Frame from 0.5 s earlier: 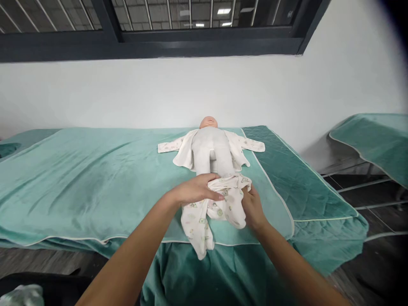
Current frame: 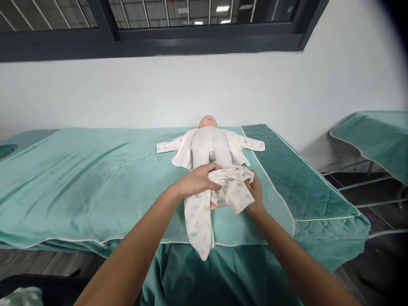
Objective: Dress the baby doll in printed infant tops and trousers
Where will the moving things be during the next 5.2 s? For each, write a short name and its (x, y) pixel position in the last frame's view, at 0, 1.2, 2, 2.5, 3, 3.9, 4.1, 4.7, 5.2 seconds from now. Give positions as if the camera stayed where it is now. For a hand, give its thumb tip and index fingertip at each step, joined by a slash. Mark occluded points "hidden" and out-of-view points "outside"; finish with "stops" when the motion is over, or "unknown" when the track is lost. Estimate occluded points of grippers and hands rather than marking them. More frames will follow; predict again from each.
white printed infant trousers: (214, 197) (205, 184) (205, 188) (208, 182) (212, 177) (218, 188) (220, 193) (220, 206) (221, 203)
left hand: (222, 189)/(226, 176) (208, 171)/(209, 168) (199, 163)/(195, 169) (202, 168)/(199, 166) (202, 168)/(202, 163) (206, 175)/(205, 184) (208, 189)/(209, 197) (205, 214)/(208, 219) (205, 208)/(209, 219)
right hand: (239, 176)/(236, 174) (212, 161)/(217, 159) (204, 180)/(200, 177) (205, 157)/(200, 157) (205, 158)/(199, 157) (209, 177)/(208, 175) (213, 180)/(209, 179) (217, 184)/(222, 182) (212, 189)/(221, 185)

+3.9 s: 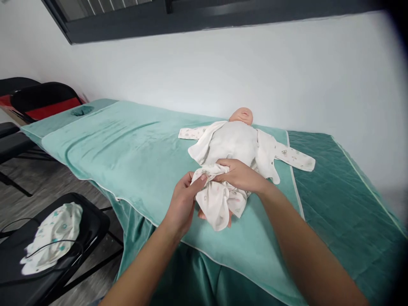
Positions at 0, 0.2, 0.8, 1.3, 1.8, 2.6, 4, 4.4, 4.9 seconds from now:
white printed infant trousers: (218, 196) (218, 200) (217, 212) (219, 210) (219, 204) (214, 198) (218, 189) stops
left hand: (207, 176)/(204, 184) (204, 193)/(204, 200) (195, 216)/(199, 221) (197, 210)/(199, 222) (201, 205)/(195, 196) (195, 184)/(194, 186) (195, 171)/(196, 169) (196, 172)/(197, 172) (188, 167)/(191, 174)
right hand: (213, 179)/(214, 176) (217, 183)/(214, 180) (223, 189)/(229, 189) (214, 192)/(226, 192) (212, 188)/(224, 188) (214, 179)/(210, 180) (215, 169)/(215, 172) (223, 161)/(222, 168) (225, 162)/(221, 162)

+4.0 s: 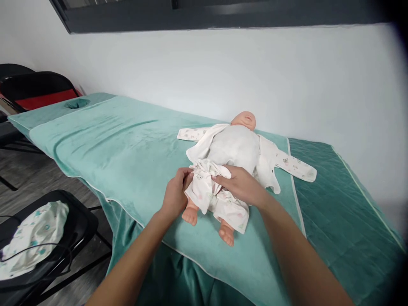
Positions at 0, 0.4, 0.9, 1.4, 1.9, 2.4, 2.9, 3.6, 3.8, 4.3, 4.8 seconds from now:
white printed infant top: (202, 144) (202, 144) (202, 144) (202, 144) (201, 143) (199, 142) (197, 141) (198, 140) (200, 136) (196, 134) (196, 134)
left hand: (193, 176)/(194, 174) (194, 177)/(195, 176) (186, 171)/(188, 179) (188, 171)/(189, 178) (187, 155)/(187, 156) (183, 144)/(181, 146) (175, 142)/(174, 142) (180, 148)/(183, 143) (194, 152)/(197, 151) (202, 171)/(203, 169) (204, 175)/(204, 170)
right hand: (215, 175)/(214, 178) (224, 168)/(222, 175) (226, 169)/(221, 168) (224, 174)/(220, 170) (226, 168)/(223, 165) (268, 157)/(272, 157) (268, 168)/(273, 169) (279, 159)/(276, 157) (255, 167)/(251, 170) (248, 180)/(247, 187) (245, 185)/(240, 189)

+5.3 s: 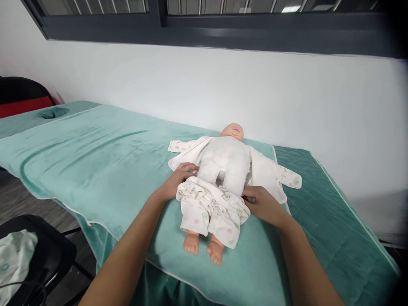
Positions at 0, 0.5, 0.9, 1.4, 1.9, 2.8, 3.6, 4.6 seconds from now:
white printed infant trousers: (212, 208) (211, 211) (212, 206) (217, 195) (216, 197) (217, 194) (219, 195) (221, 198)
left hand: (197, 189)/(197, 185) (194, 187)/(194, 186) (193, 181)/(190, 180) (200, 159)/(196, 161) (203, 169)/(203, 165) (202, 166)/(202, 161) (207, 162)/(207, 158) (210, 168)/(216, 159)
right hand: (238, 199)/(237, 206) (238, 204)/(243, 205) (242, 187)/(247, 194) (255, 172)/(255, 179) (248, 179)/(247, 181) (246, 175)/(248, 175) (248, 173)/(249, 171) (244, 174)/(246, 169)

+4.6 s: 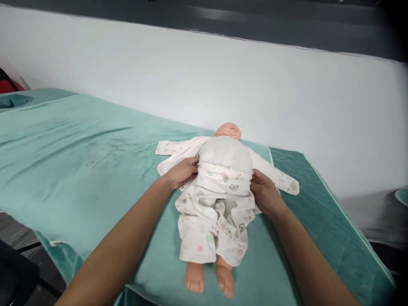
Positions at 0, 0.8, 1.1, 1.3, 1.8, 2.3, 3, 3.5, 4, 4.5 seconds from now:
white printed infant trousers: (217, 210) (217, 211) (216, 212) (216, 213) (216, 204) (217, 205) (217, 201) stops
left hand: (204, 175)/(212, 164) (199, 169)/(201, 164) (204, 163)/(204, 162) (210, 171)/(211, 168) (214, 152)/(211, 152) (210, 155)/(209, 156) (212, 143)/(209, 146) (203, 159)/(201, 159) (201, 166)/(200, 161) (203, 164)/(202, 162)
right hand: (243, 182)/(245, 176) (252, 176)/(253, 176) (246, 182)/(249, 179) (245, 184)/(247, 178) (243, 162)/(248, 167) (246, 163)/(245, 162) (240, 150)/(242, 152) (249, 161)/(248, 162) (247, 172)/(246, 178) (245, 181)/(244, 181)

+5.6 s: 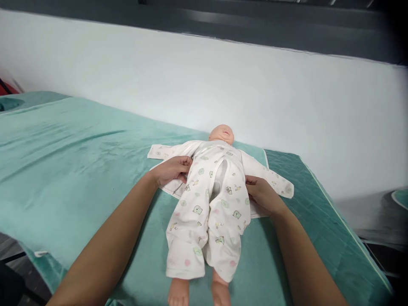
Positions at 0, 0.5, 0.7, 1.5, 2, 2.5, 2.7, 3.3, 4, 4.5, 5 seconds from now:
left hand: (194, 172)/(193, 169) (195, 172)/(195, 171) (194, 172)/(193, 170) (191, 168)/(189, 164) (195, 170)/(197, 169) (204, 165)/(204, 161) (204, 166)/(204, 161) (201, 165)/(205, 160) (205, 170)/(207, 168) (203, 162)/(199, 166) (200, 159)/(205, 159)
right hand: (237, 187)/(238, 188) (238, 186)/(239, 185) (238, 187)/(240, 186) (240, 183)/(237, 177) (236, 179)/(231, 174) (237, 171)/(231, 165) (233, 173)/(227, 167) (236, 173)/(233, 165) (236, 176)/(231, 167) stops

